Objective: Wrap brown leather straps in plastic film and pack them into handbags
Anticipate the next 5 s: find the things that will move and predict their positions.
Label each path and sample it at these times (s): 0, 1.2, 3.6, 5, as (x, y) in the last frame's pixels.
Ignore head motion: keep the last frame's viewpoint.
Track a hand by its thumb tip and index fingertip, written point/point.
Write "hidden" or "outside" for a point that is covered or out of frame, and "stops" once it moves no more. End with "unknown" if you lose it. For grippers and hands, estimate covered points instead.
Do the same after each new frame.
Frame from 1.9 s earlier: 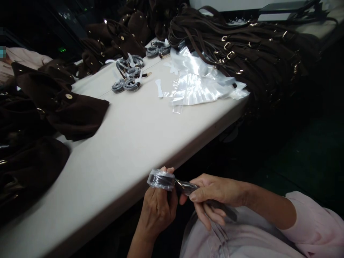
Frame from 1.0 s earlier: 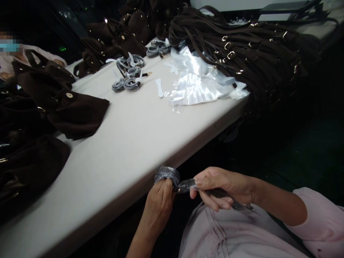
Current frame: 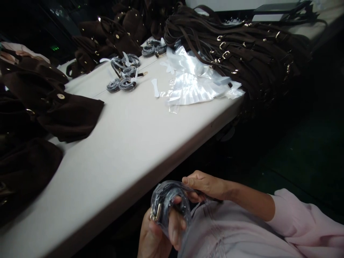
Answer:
coiled brown strap in plastic film: (169, 199) (174, 181) hidden (156, 193)
white serrated plastic tie: (155, 87) (155, 87) (155, 87) (168, 195)
left hand: (153, 223)/(174, 200) (176, 195)/(181, 187) unknown
right hand: (183, 179)/(194, 199) (189, 203)/(202, 207) unknown

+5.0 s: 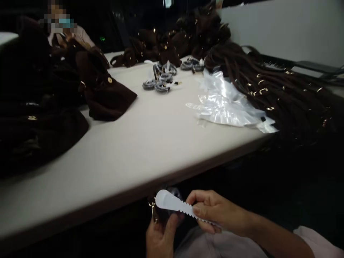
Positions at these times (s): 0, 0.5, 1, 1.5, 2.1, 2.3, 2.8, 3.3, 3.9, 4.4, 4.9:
coiled brown strap in plastic film: (168, 201) (180, 206) (181, 204) (175, 205) (177, 207) (176, 206) (180, 204) (181, 203) (188, 202) (182, 204) (179, 202)
white serrated plastic tie: (183, 207) (193, 239) outside (206, 255) (197, 250) (196, 222) (192, 205) (191, 197) (198, 211) (205, 201) (197, 205)
left hand: (175, 213)/(173, 209) (191, 214)/(186, 209) (189, 208)/(187, 209) (177, 205)/(179, 209) (178, 206)/(180, 208) (182, 211)/(180, 208) (192, 210)/(185, 208) (190, 206)/(185, 203) (195, 220)/(195, 212) (190, 208)/(185, 203) (192, 203)/(180, 194)
right hand: (193, 208)/(189, 212) (191, 222)/(191, 215) (195, 235)/(193, 241) (198, 222)/(197, 236) (202, 249)/(197, 250) (199, 219)/(198, 228) (190, 212)/(191, 212) (195, 204)/(192, 206) (197, 234)/(200, 232) (212, 202)/(206, 202) (197, 208)/(195, 207)

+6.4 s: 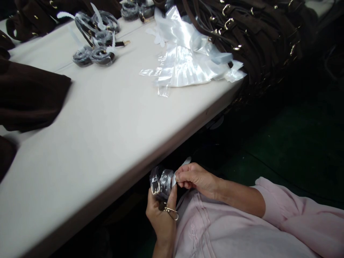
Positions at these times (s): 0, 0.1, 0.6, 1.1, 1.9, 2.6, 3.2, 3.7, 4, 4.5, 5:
coiled brown strap in plastic film: (163, 183) (163, 182) (141, 191) (139, 197) (154, 186) (160, 182) (167, 197) (158, 183) (158, 183) (160, 186) (160, 186)
white serrated plastic tie: (179, 174) (179, 165) (173, 176) (168, 176) (177, 189) (178, 204) (192, 182) (180, 163) (171, 168) (167, 168) (171, 170)
left hand: (173, 187)/(164, 183) (174, 186)/(164, 179) (148, 187)/(142, 184) (144, 194)/(142, 183) (163, 190)/(162, 182) (174, 190)/(171, 180) (180, 208)/(172, 194) (168, 188)/(166, 182) (167, 188)/(168, 179) (171, 191)/(166, 183) (172, 191)/(164, 183)

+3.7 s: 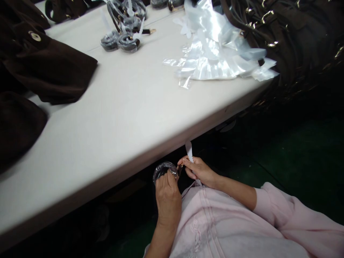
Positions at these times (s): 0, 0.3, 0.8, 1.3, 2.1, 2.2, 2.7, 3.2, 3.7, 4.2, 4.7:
white serrated plastic tie: (190, 156) (180, 160) (176, 159) (179, 162) (182, 161) (181, 161) (180, 162) (184, 164) (184, 162) (187, 163) (194, 159)
left hand: (174, 178)/(173, 173) (174, 178)/(174, 170) (177, 182)/(173, 173) (178, 182)/(171, 173) (173, 178)/(168, 171) (171, 178)/(168, 171) (173, 176)/(166, 170) (174, 175)/(165, 169) (174, 175)/(171, 170) stops
right hand: (183, 159)/(179, 166) (170, 164)/(172, 166) (167, 164)/(170, 169) (170, 167)/(177, 175) (168, 171)/(173, 175) (168, 175)/(171, 173) (172, 173)/(172, 174) (170, 167)/(178, 170) (170, 167)/(178, 170) (176, 164)/(176, 171) (183, 156)/(183, 162)

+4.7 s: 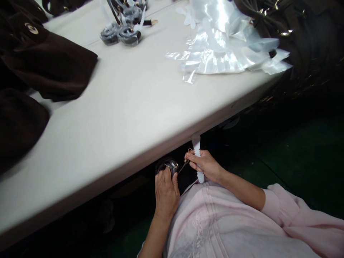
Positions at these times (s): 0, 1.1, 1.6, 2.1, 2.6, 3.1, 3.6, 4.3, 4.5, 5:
coiled brown strap in plastic film: (168, 168) (181, 184) (178, 179) (176, 173) (173, 179) (171, 175) (178, 176) (188, 181) (189, 178) (189, 178)
white serrated plastic tie: (198, 157) (196, 163) (193, 166) (191, 169) (195, 162) (188, 169) (198, 173) (205, 185) (204, 184) (204, 182)
left hand: (175, 174)/(172, 168) (183, 194)/(188, 188) (177, 190)/(183, 182) (186, 183)/(182, 174) (179, 188)/(179, 179) (178, 187)/(176, 179) (188, 190)/(186, 183) (193, 196)/(192, 184) (195, 191)/(193, 177) (196, 191)/(190, 182)
right hand: (186, 153)/(186, 160) (186, 176)/(186, 175) (184, 178)/(182, 176) (180, 181)/(179, 174) (187, 163)/(181, 161) (186, 171)/(187, 177) (184, 173)/(186, 180) (203, 204)/(191, 195) (197, 199)/(188, 186) (194, 187)/(190, 187)

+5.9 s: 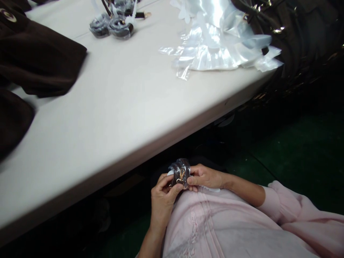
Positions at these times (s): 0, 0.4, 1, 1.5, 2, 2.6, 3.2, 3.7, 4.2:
coiled brown strap in plastic film: (181, 173) (179, 173) (176, 170) (175, 172) (177, 177) (175, 177) (174, 168) (172, 173) (173, 175)
white serrated plastic tie: (195, 182) (192, 181) (186, 177) (182, 180) (175, 181) (166, 182) (165, 172) (164, 176) (170, 179)
left hand: (182, 182)/(178, 176) (178, 181)/(170, 176) (175, 182)/(170, 184) (187, 183)/(179, 181) (179, 184)/(177, 182) (177, 178)/(161, 168) (171, 176)/(173, 171) (174, 183)/(172, 179) (177, 185)/(175, 181)
right hand: (188, 183)/(185, 185) (185, 183)/(180, 181) (176, 179)/(173, 177) unknown

